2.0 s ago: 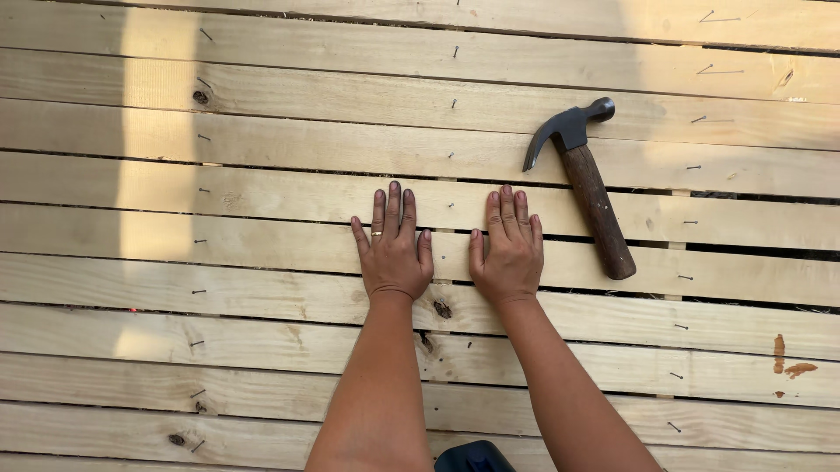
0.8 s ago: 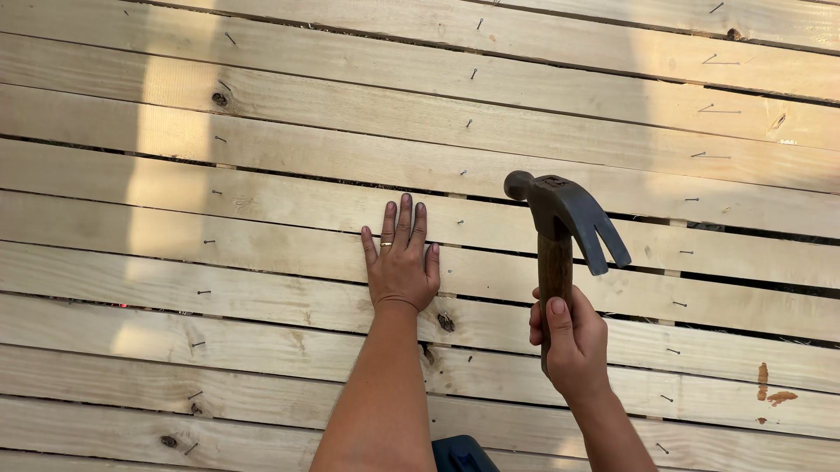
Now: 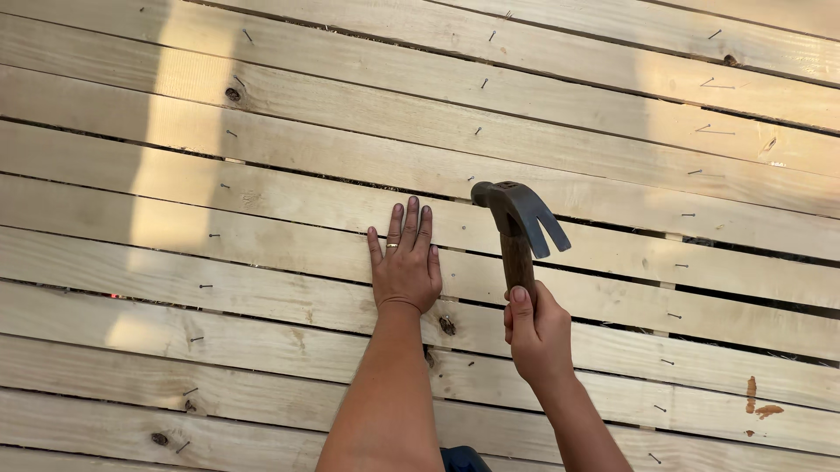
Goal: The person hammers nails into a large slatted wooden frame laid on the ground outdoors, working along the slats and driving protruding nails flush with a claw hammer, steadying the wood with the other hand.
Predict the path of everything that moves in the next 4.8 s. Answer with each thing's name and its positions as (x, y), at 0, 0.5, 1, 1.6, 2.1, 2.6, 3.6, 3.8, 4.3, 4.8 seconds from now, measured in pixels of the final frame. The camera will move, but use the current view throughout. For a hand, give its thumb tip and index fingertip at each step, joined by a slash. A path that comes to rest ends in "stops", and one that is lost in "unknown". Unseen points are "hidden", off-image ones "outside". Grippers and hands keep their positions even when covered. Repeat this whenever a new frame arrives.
claw hammer with wooden handle: (516, 252) (579, 187) (608, 164) (608, 164) (608, 164) (608, 164) (498, 226) (577, 212) (510, 225) (551, 181)
left hand: (432, 249)/(428, 209) (431, 249)/(426, 208) (429, 249)/(424, 208) (431, 243)/(424, 203) (445, 208)/(440, 164) (445, 207)/(439, 165) (444, 207)/(438, 165) stops
right hand: (517, 285)/(508, 304) (573, 219)/(598, 235) (478, 198)/(500, 157) (480, 199)/(504, 158) (492, 203)/(503, 167) (491, 204)/(503, 169) (505, 243)/(501, 257) (554, 246)/(529, 249) (506, 243)/(507, 259) (550, 196)/(557, 218)

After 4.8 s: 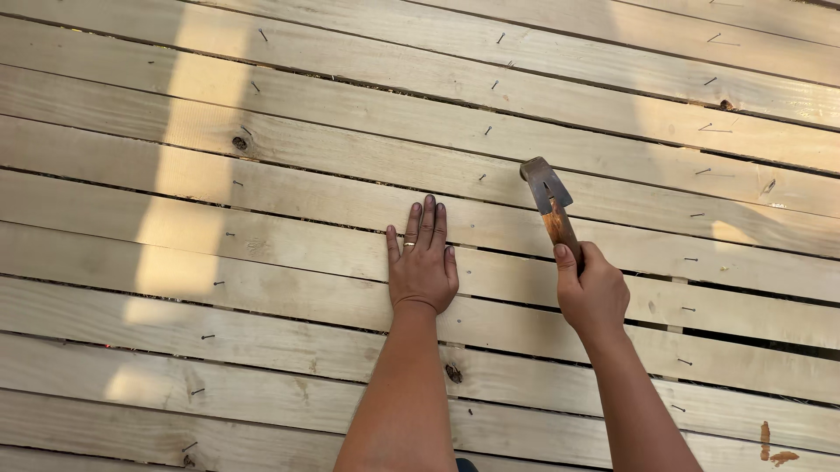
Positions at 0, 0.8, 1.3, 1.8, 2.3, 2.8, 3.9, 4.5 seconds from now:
claw hammer with wooden handle: (558, 224) (615, 146) (615, 146) (615, 146) (612, 154) (585, 235) (579, 216) (557, 210)
left hand: (447, 247)/(439, 204) (446, 255)/(437, 212) (438, 213)/(434, 172) stops
right hand: (558, 242)/(565, 261) (510, 199)/(522, 165) (510, 210)/(518, 180) (509, 213)/(518, 186) (615, 183)/(652, 165) (577, 267)/(553, 266) (575, 246)/(549, 265) (557, 234)/(536, 261)

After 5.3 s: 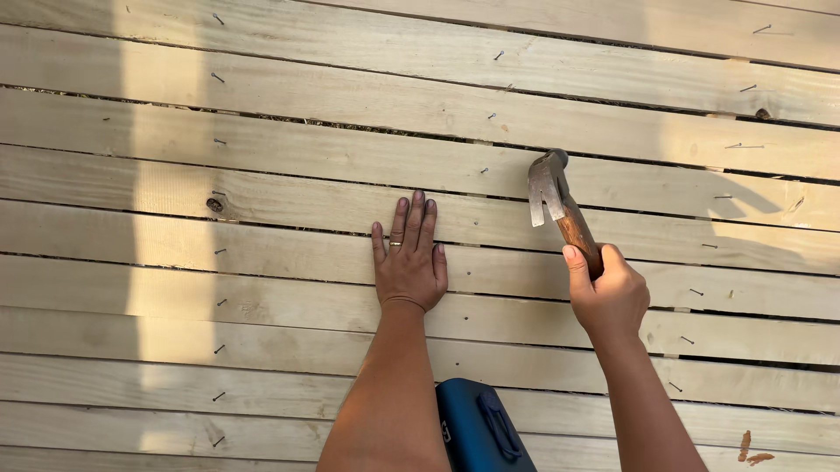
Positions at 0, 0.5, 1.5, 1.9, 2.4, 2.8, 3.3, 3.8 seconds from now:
claw hammer with wooden handle: (572, 224) (588, 202) stops
left hand: (436, 245)/(429, 199) (437, 250)/(428, 204) (435, 268)/(426, 225) (432, 268)/(426, 224) (433, 259)/(424, 214) (426, 258)/(418, 214) (420, 265)/(413, 222) (422, 264)/(413, 222)
right hand: (569, 252)/(586, 266) (496, 222)/(515, 183) (489, 231)/(507, 190) (487, 229)/(506, 188) (487, 228)/(506, 186) (482, 232)/(500, 193) (478, 236)/(496, 197) (477, 240)/(494, 200)

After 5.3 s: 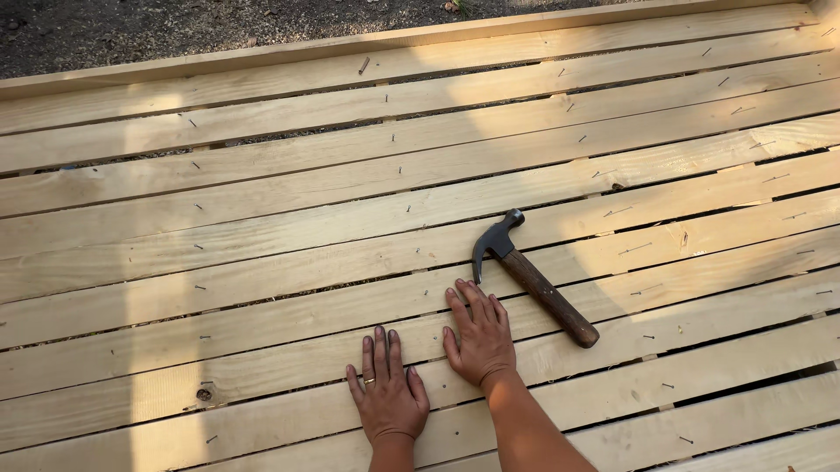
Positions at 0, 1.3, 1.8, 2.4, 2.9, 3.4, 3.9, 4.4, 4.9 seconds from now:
left hand: (410, 371)/(389, 333) (411, 371)/(391, 329) (410, 371)/(390, 332) (402, 315)/(382, 280) (405, 314)/(386, 278) (402, 314)/(384, 280) (402, 315)/(386, 281) (401, 314)/(395, 287) (402, 314)/(393, 284)

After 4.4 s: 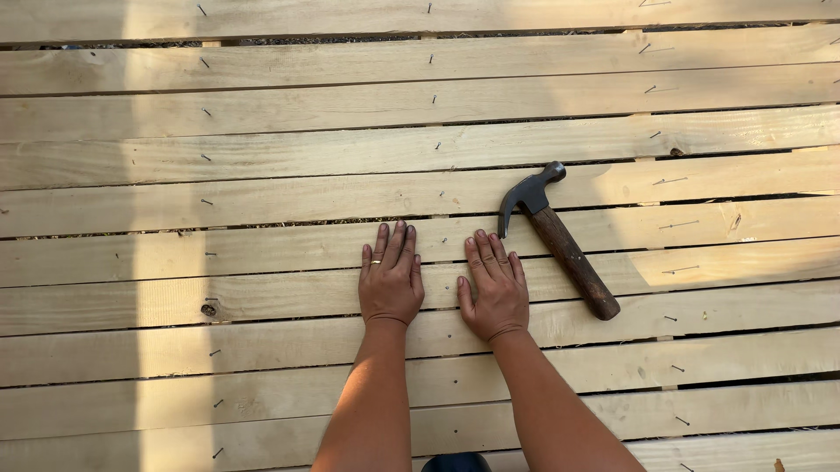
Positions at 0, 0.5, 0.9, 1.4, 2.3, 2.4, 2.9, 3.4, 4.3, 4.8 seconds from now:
claw hammer with wooden handle: (554, 235) (554, 235) (554, 235) (554, 235) (515, 268) (488, 270) (510, 258) (502, 265) (562, 186) (562, 186)
left hand: (414, 256)/(412, 227) (415, 257)/(409, 224) (414, 257)/(409, 225) (415, 257)/(410, 225) (418, 258)/(413, 225) (418, 257)/(413, 225) (418, 258)/(414, 225) (417, 254)/(413, 221) (416, 258)/(412, 224) (401, 221)/(388, 184)
right hand: (464, 277)/(470, 238) (464, 277)/(471, 238) (463, 277)/(471, 240) (464, 281)/(470, 241) (517, 296)/(504, 300) (493, 294)/(495, 315) (515, 288)/(512, 311) (504, 286)/(506, 298) (453, 229)/(464, 193) (454, 226)/(468, 184)

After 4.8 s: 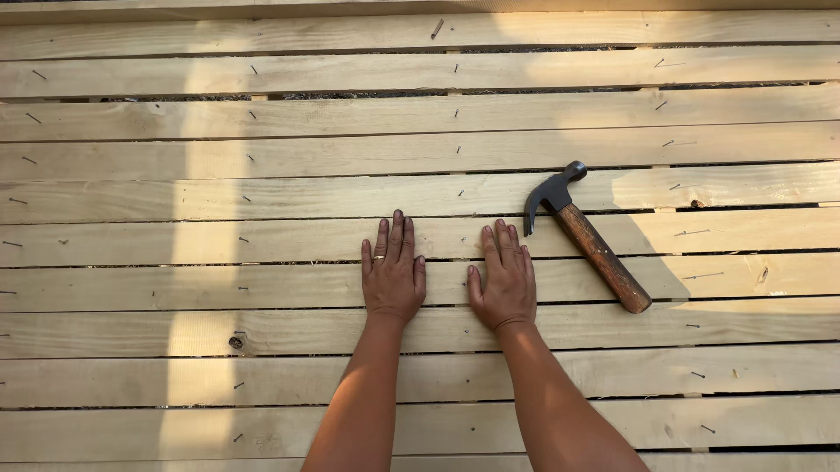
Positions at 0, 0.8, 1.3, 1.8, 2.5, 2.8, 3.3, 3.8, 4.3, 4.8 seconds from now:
right hand: (474, 267)/(488, 226) (472, 268)/(491, 225) (473, 269)/(490, 231) (482, 262)/(490, 231) (484, 200)/(487, 205) (466, 215)/(486, 224) (500, 217)/(501, 215) (487, 220)/(469, 209) (460, 254)/(463, 237) (471, 248)/(482, 221)

